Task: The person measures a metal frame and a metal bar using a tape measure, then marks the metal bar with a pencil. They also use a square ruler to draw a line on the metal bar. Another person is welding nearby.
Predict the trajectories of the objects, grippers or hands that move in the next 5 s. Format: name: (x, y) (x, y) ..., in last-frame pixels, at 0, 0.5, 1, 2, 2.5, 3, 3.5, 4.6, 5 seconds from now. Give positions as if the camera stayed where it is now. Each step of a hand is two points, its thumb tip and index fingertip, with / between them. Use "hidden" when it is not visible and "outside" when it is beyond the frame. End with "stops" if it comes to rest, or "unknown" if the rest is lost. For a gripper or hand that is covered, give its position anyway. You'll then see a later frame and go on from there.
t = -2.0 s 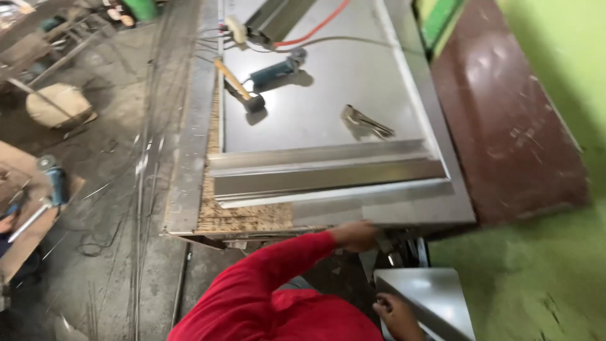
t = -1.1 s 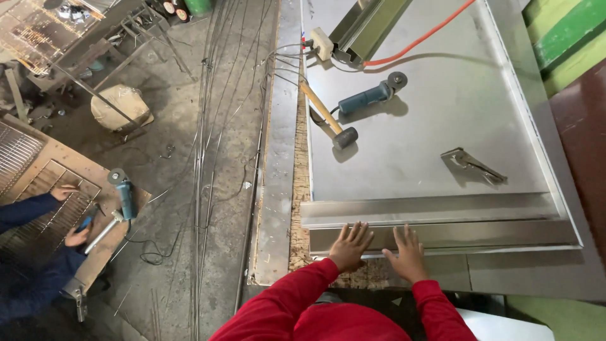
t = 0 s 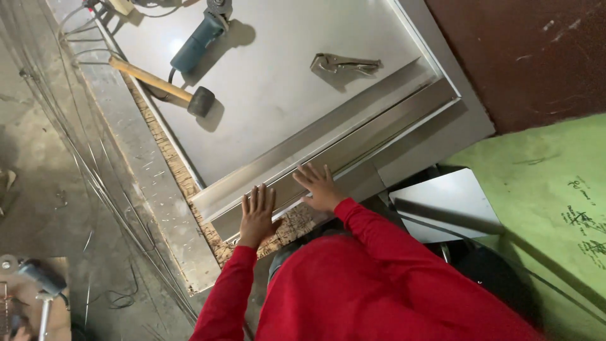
dark shiny steel channel bar: (339, 157) (344, 155) (335, 131) (302, 79) (302, 79) (302, 79) hidden hidden hidden
light steel channel bar: (317, 137) (323, 136) (316, 108) (275, 73) stops
left hand: (283, 222)/(274, 190) (281, 212)/(276, 188) (264, 191)/(255, 174) (288, 220)/(275, 216) (246, 301)/(243, 304) outside outside outside outside
right hand: (301, 199)/(293, 175) (329, 185)/(325, 149) (320, 156)/(313, 125) (306, 199)/(298, 179) (267, 211)/(261, 200) outside (117, 287)/(119, 283) outside outside

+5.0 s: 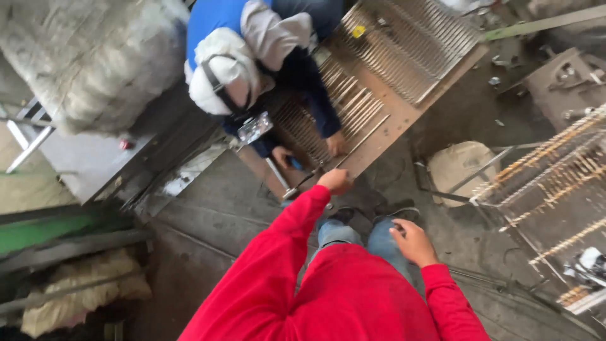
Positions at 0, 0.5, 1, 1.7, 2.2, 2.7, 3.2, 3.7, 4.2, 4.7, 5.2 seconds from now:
yellow and black tape measure: (359, 31) (359, 31) (359, 31) (385, 44) (548, 149) outside outside outside outside outside outside
left hand: (350, 182)/(346, 181) (380, 147)/(373, 145) (373, 52)/(357, 31) (392, 68)/(382, 61) (550, 165)/(563, 148) outside outside outside outside outside outside
right hand: (392, 229)/(393, 221) (439, 183)/(437, 176) (423, 127)/(421, 125) (431, 125)/(426, 128) (546, 163)/(530, 162) outside outside outside outside outside outside

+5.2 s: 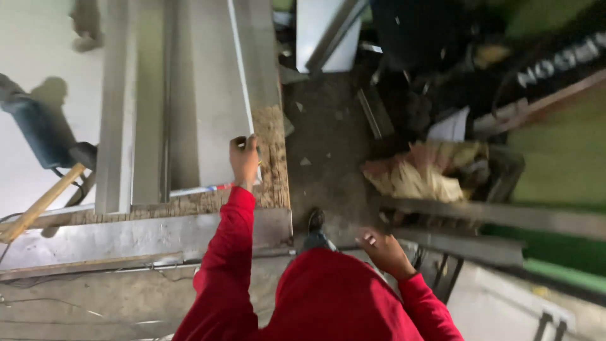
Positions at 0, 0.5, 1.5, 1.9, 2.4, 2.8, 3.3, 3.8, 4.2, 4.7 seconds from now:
yellow and black tape measure: (245, 146) (216, 140) (216, 140) (216, 140) (216, 140) (224, 182) (250, 139) (245, 223) (255, 191) (250, 244)
large steel tray frame: (66, 85) (66, 85) (66, 85) (86, 71) (109, 94) (167, 112) stops
left hand: (253, 136)/(244, 138) (272, 139)/(251, 135) (260, 136)/(259, 137) (262, 132)/(261, 134) (275, 179)/(271, 179) (238, 172)/(216, 186) (252, 124)/(237, 136) (251, 213)/(245, 213) (256, 179)/(257, 185) (255, 239)/(252, 243)
right hand: (358, 238)/(361, 236) (337, 166)/(334, 163) (282, 84)/(270, 75) (256, 58)/(241, 49) (271, 100)/(266, 97) (267, 112)/(262, 107) (250, 136)/(249, 139) (230, 32)/(232, 32) (249, 93)/(251, 94) (250, 57)/(253, 59)

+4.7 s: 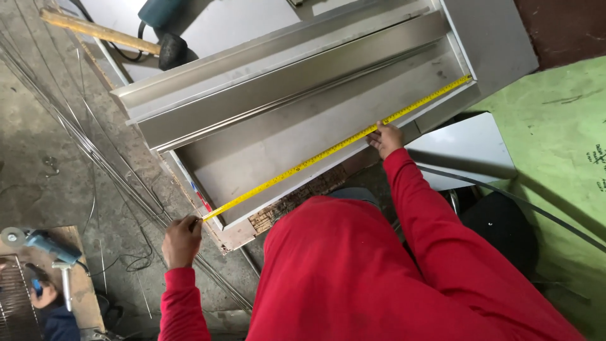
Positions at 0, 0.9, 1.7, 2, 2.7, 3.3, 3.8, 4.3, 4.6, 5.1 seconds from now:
yellow and black tape measure: (192, 224) (200, 223) (209, 224) (213, 221) (216, 220) (212, 222) (208, 224) (210, 225) (216, 222) (216, 223)
left hand: (202, 222)/(198, 218) (200, 222)/(200, 221) (207, 223)/(204, 222) (213, 221)/(210, 221) stops
right hand: (378, 120)/(377, 122) (376, 125)/(376, 125) (378, 120)/(378, 122) (378, 121)/(376, 122) (378, 122)/(378, 123) (394, 121)/(393, 119) (382, 119)/(380, 122) (385, 120)/(383, 122) (385, 118)/(381, 120) (379, 124)/(377, 126)

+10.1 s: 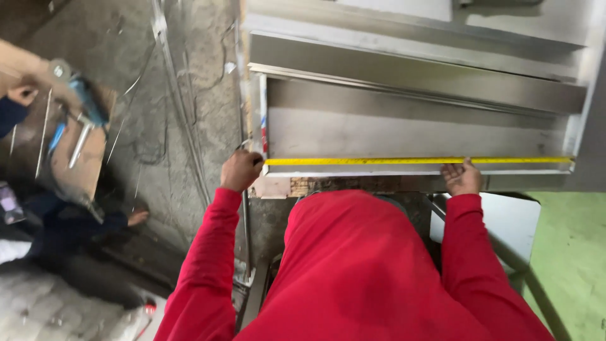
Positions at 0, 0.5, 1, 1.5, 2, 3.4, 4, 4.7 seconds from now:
yellow and black tape measure: (254, 162) (296, 151) (312, 148) (312, 157) (328, 154) (344, 208) (212, 204) (136, 108)
dark shiny steel channel bar: (417, 76) (417, 76) (416, 83) (411, 71) (402, 91) (400, 99) stops
left hand: (262, 165)/(261, 159) (309, 161)/(303, 133) (325, 158)/(323, 140) (323, 163)/(316, 150) (339, 163)/(327, 140) (327, 214)/(320, 203) (191, 237)/(184, 223) (126, 150)/(124, 137)
right hand: (468, 158)/(462, 160) (371, 154)/(367, 154) (404, 111)/(418, 79) (399, 100)/(411, 69) (389, 112)/(402, 80) (329, 194)/(329, 196) (200, 192)/(192, 186) (129, 95)/(124, 95)

